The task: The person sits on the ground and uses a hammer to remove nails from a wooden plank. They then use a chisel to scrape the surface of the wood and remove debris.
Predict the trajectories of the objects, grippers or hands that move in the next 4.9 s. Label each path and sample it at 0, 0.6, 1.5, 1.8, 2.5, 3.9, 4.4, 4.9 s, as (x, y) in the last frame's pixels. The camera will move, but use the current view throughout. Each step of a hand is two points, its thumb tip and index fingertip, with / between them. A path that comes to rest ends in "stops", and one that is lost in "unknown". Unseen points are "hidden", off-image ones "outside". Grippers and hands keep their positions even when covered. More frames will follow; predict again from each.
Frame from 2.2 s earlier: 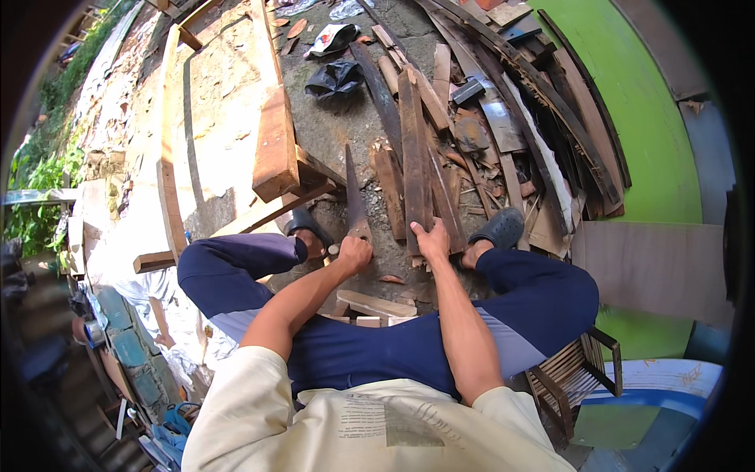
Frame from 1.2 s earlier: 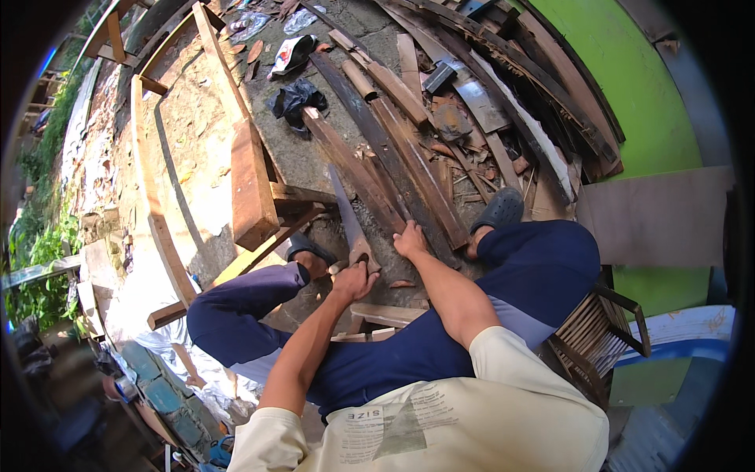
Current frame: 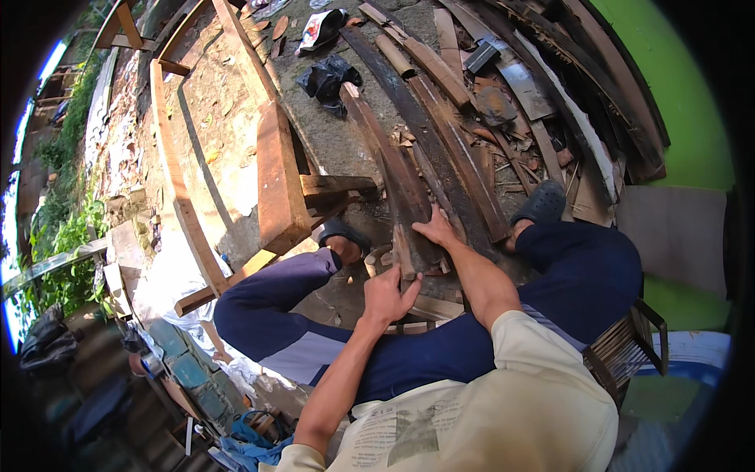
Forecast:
hand saw with wooden handle: (398, 230) (405, 211) (395, 204) (394, 202) (387, 210) (377, 202) (378, 203) (377, 210)
grooved plank with dark end: (393, 171) (378, 163) (390, 158) (390, 151) (391, 170) (401, 173) (385, 133) (395, 163)
left hand: (418, 275)/(408, 270) (416, 262)/(406, 259) (411, 247)/(401, 248) (410, 242)/(401, 243) (401, 251)/(394, 249) (397, 245)/(388, 250) stops
right hand: (413, 226)/(432, 204) (424, 213)/(438, 204) (422, 218)/(450, 193) (413, 241)/(421, 216) (422, 213)/(443, 200) (421, 238)/(440, 209) (408, 188)/(422, 159) (410, 231)/(429, 204)

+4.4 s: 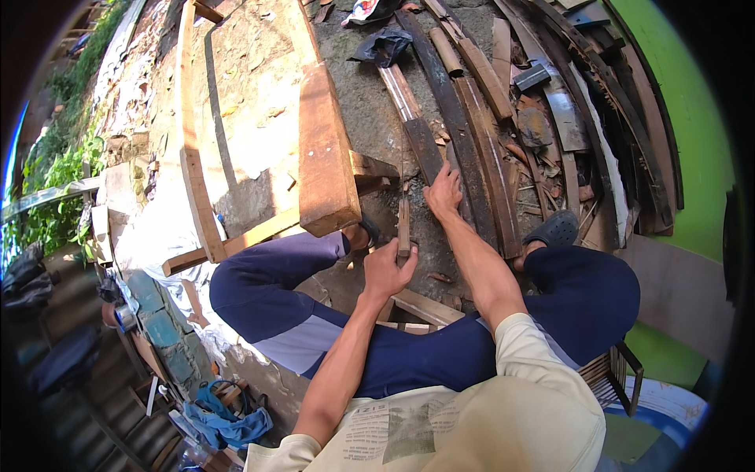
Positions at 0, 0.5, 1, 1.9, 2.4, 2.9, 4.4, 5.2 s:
hand saw with wooden handle: (403, 201) (402, 208) (402, 210) (431, 200) (494, 189) (544, 173) hidden (538, 211)
grooved plank with dark end: (416, 130) (419, 162) stops
brown plank with white line: (490, 163) (490, 163) (490, 163) (490, 163) (490, 163) (490, 163) (520, 171) (459, 145)
left hand: (415, 249)/(405, 251) (413, 248)/(403, 248) (411, 258)/(403, 252) (438, 240)/(425, 234) (486, 251)/(478, 231) (477, 245)/(470, 239) (484, 199)/(484, 180) (463, 217)/(470, 181)
right hand: (428, 190)/(448, 164) (421, 233)/(445, 209) (418, 246)/(444, 219) (452, 184)/(438, 209) (482, 229)/(487, 235) (542, 218)/(547, 214) (559, 310)/(521, 277) (464, 318)/(482, 265)

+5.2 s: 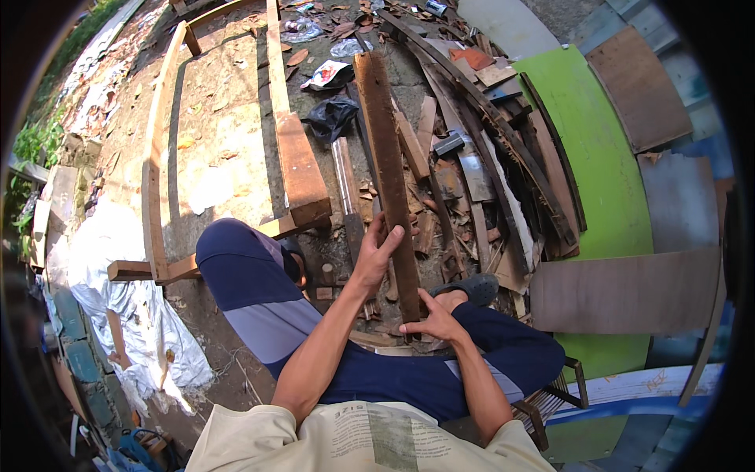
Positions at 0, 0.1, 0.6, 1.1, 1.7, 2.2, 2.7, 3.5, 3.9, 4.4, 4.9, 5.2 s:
brown plank with white line: (390, 189) (389, 192) (377, 205) (386, 203) (398, 199) (422, 218) (403, 232) (401, 214) (402, 214) (387, 205) stops
left hand: (400, 226)/(401, 209) (395, 226)/(400, 210) (347, 219)/(412, 220) (378, 218)/(393, 229) (384, 218)/(381, 221) (373, 222)/(372, 225) (378, 224)/(376, 227) (397, 225)/(401, 217) (398, 229)/(402, 218) (398, 231)/(397, 217) (401, 236)/(398, 222) (403, 238)/(397, 224)
right hand: (400, 330)/(410, 288) (398, 330)/(409, 290) (398, 347)/(395, 317) (426, 249)/(454, 219) (399, 274)/(416, 262) (408, 277)/(422, 270) (401, 278)/(415, 274) (431, 290)/(469, 268) (426, 274)/(439, 251) (424, 265)/(430, 257) (421, 258)/(426, 254) (445, 238)/(449, 235)

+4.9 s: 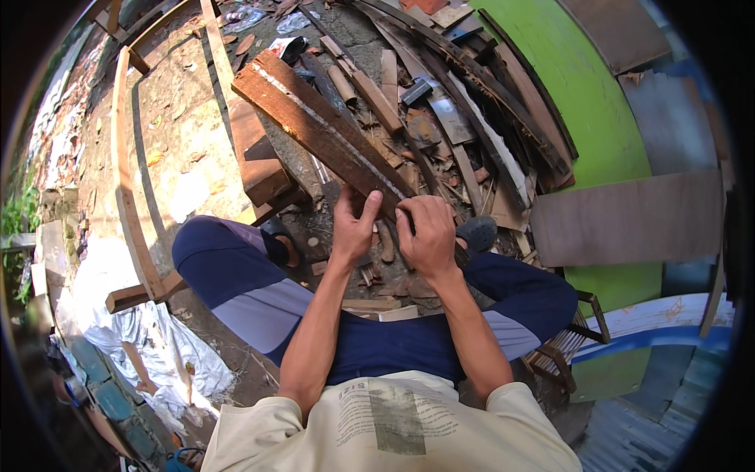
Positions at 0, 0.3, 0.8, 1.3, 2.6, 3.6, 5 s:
brown plank with white line: (354, 159) (359, 161) (348, 163) (333, 145) (324, 138) (323, 151) (328, 152)
claw hammer with wooden handle: (315, 244) (315, 244) hidden hidden (354, 258) (374, 210) (382, 223)
left hand: (375, 192)/(371, 179) (380, 195)/(371, 181) (366, 198)/(356, 187) (354, 172)/(338, 166) (336, 184)/(326, 166) (285, 153)/(317, 138) (296, 151)/(326, 147)
right hand: (402, 211)/(405, 206) (424, 185)/(428, 181) (385, 219)/(390, 215) (348, 250)/(351, 249) (362, 269)/(371, 265) (367, 221)/(371, 215) (381, 238)/(397, 237)

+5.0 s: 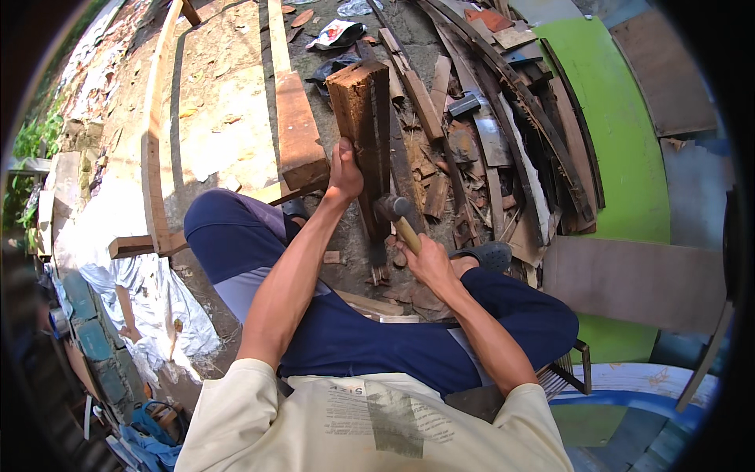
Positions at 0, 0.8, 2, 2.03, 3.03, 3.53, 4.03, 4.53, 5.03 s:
brown plank with white line: (368, 147) (400, 176) (400, 200) (399, 199) (406, 194) (397, 190) (379, 184) (359, 190) (382, 187)
claw hammer with wooden handle: (405, 229) (426, 235) (478, 235) (481, 233) (476, 213) (505, 208) (456, 205) (434, 194) (448, 188)
left hand: (337, 139)/(367, 142) (367, 133)/(420, 146) (378, 137)/(431, 170) (379, 135)/(431, 171) (390, 127)/(444, 167) (363, 116)/(433, 143) (355, 132)/(378, 120) (311, 150)/(347, 152) (369, 194)/(358, 140)
right hand: (400, 243)/(416, 246) (424, 236)/(431, 252) (492, 236)/(468, 271) (496, 235)/(470, 269) (495, 218)/(457, 252) (517, 209)/(481, 236) (433, 219)/(434, 232) (389, 223)/(406, 215) (408, 210)/(418, 212)

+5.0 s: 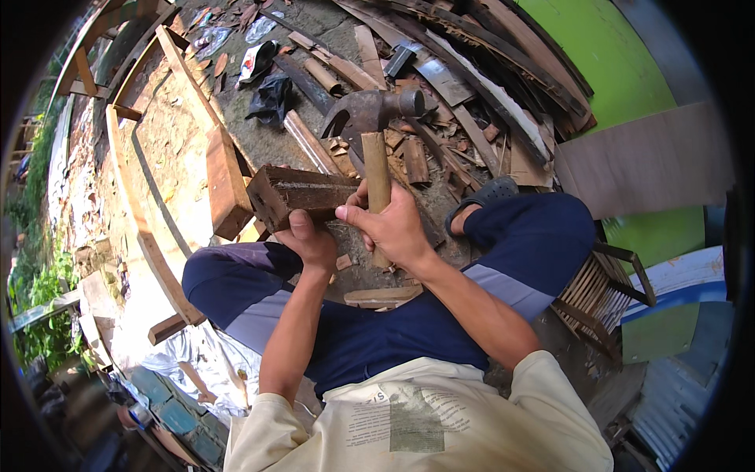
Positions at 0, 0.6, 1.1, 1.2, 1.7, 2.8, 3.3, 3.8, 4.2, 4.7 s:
brown plank with white line: (304, 198) (312, 198) (327, 213) (328, 215) (309, 217) (291, 190) (302, 192) (296, 185) (292, 179) (292, 173)
claw hammer with wooden handle: (375, 163) (402, 204) (417, 218) (419, 220) (400, 230) (405, 203) (427, 202) (421, 198) (411, 197) (407, 199)
left hand: (283, 217)/(270, 166) (252, 223)/(272, 156) (304, 246)/(318, 171) (309, 250)/(322, 176) (275, 254)/(311, 175) (243, 207)/(279, 148) (260, 217)/(305, 152) (248, 204)/(293, 145) (232, 197)/(276, 141) (231, 186)/(271, 133)
right hand: (342, 206)/(358, 201) (394, 209)/(389, 220) (417, 221)/(402, 226) (417, 223)/(402, 229) (400, 237)/(388, 241) (390, 242)/(394, 223) (421, 216)/(430, 195) (411, 219)/(416, 189) (400, 217)/(407, 189) (399, 212)/(397, 200)

